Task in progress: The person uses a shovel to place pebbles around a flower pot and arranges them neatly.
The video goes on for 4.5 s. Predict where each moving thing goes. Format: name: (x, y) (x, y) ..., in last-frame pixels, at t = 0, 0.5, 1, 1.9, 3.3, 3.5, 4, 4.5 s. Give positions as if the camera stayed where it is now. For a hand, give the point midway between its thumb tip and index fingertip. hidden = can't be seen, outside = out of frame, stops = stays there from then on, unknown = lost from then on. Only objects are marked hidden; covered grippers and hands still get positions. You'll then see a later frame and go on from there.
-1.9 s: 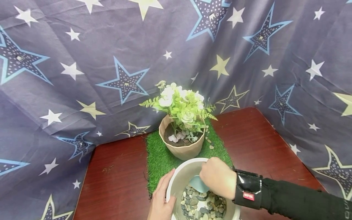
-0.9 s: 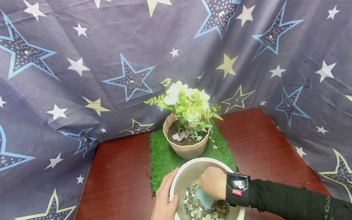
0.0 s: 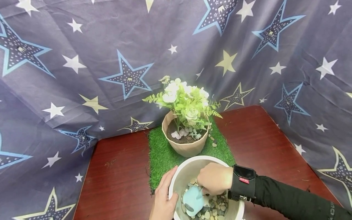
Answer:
light blue small shovel: (195, 199) (193, 203) (196, 204) (212, 189) (228, 154) (226, 155) (225, 152) (224, 154)
white bucket of pebbles: (206, 194) (206, 194) (205, 194) (204, 195) (188, 200) stops
long dark gray pebble: (189, 208) (189, 211) (188, 214) (200, 196) (220, 154) (217, 154) (216, 150) (214, 152)
left hand: (171, 178) (170, 179) (170, 178) (168, 180) (153, 189) stops
right hand: (199, 189) (197, 194) (206, 194) (222, 185) (231, 159) (228, 157) stops

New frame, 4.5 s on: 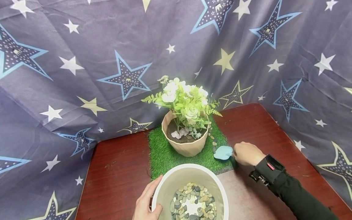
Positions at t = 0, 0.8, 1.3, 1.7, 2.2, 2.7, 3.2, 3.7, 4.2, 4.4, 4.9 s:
light blue small shovel: (224, 153) (219, 156) (219, 158) (221, 153) (223, 150) (224, 149) (212, 157) (214, 154) (219, 153) (222, 153) (222, 151)
right hand: (229, 154) (223, 159) (223, 160) (224, 157) (226, 152) (226, 152) (216, 159) (217, 158) (221, 156) (224, 156) (225, 153)

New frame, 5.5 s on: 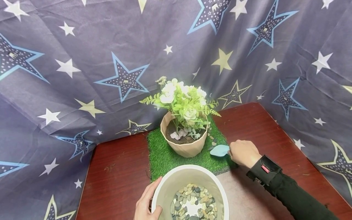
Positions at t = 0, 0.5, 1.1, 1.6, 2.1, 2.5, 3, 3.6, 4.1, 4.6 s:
light blue small shovel: (221, 150) (219, 154) (179, 190) (182, 198) (184, 206) (183, 206) (181, 206) (181, 205) (185, 204) (201, 190)
white bucket of pebbles: (190, 200) (190, 199) (189, 198) (189, 199) (190, 199) (190, 199) (190, 200) (190, 200) (189, 200) (179, 202)
few gray and beige pebbles: hidden hidden hidden hidden hidden (177, 212) (170, 209) (170, 206) (172, 205) (185, 188)
left hand: (155, 192) (155, 191) (155, 192) (154, 192) (154, 192) (154, 191) (154, 191) (154, 191) (153, 191) (144, 196)
right hand: (225, 153) (226, 156) (182, 184) (179, 188) (185, 195) (183, 198) (185, 196) (189, 195) (195, 193) (210, 184)

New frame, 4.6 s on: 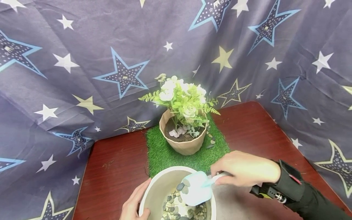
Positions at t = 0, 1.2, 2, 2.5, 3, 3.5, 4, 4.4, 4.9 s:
light blue small shovel: (200, 188) (224, 158) (218, 157) (217, 160) (215, 157) (217, 157) (216, 161) (213, 161) (213, 162)
white bucket of pebbles: (178, 200) (117, 199) (111, 195) (109, 189) stops
few gray and beige pebbles: (184, 186) (211, 152) (210, 151) (211, 153) (210, 152) (211, 152) (210, 155) (207, 156) (207, 157)
left hand: (143, 194) (80, 205) (75, 201) (72, 191) stops
right hand: (209, 182) (231, 160) (222, 161) (219, 164) (217, 161) (219, 162) (218, 166) (216, 166) (216, 167)

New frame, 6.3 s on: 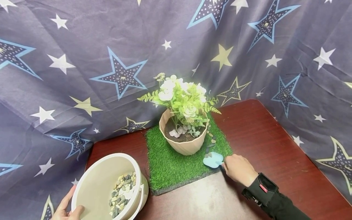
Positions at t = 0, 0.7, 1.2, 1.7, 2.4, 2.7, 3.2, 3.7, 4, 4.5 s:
light blue small shovel: (215, 160) (215, 160) (219, 162) (211, 164) (208, 164) (209, 162) (209, 167) (209, 168) (186, 172) (115, 180)
left hand: (73, 193) (73, 193) (73, 193) (73, 193) (73, 194) (73, 194) (73, 193) (72, 194) (76, 194) (80, 194)
right hand: (218, 165) (219, 164) (223, 167) (215, 169) (212, 168) (212, 167) (213, 171) (213, 172) (195, 174) (124, 173)

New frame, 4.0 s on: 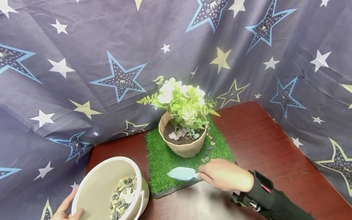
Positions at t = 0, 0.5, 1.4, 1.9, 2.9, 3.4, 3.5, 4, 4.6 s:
light blue small shovel: (185, 174) (114, 183) hidden hidden (120, 212) (108, 207) (108, 207) (114, 194) (126, 185)
scoopful of mixed beige pebbles: hidden hidden hidden hidden (115, 216) (102, 210) (101, 210) (106, 197) (115, 187)
right hand: (194, 177) (124, 176) (118, 179) (121, 187) (122, 203) (115, 198) (115, 198) (121, 189) (140, 182)

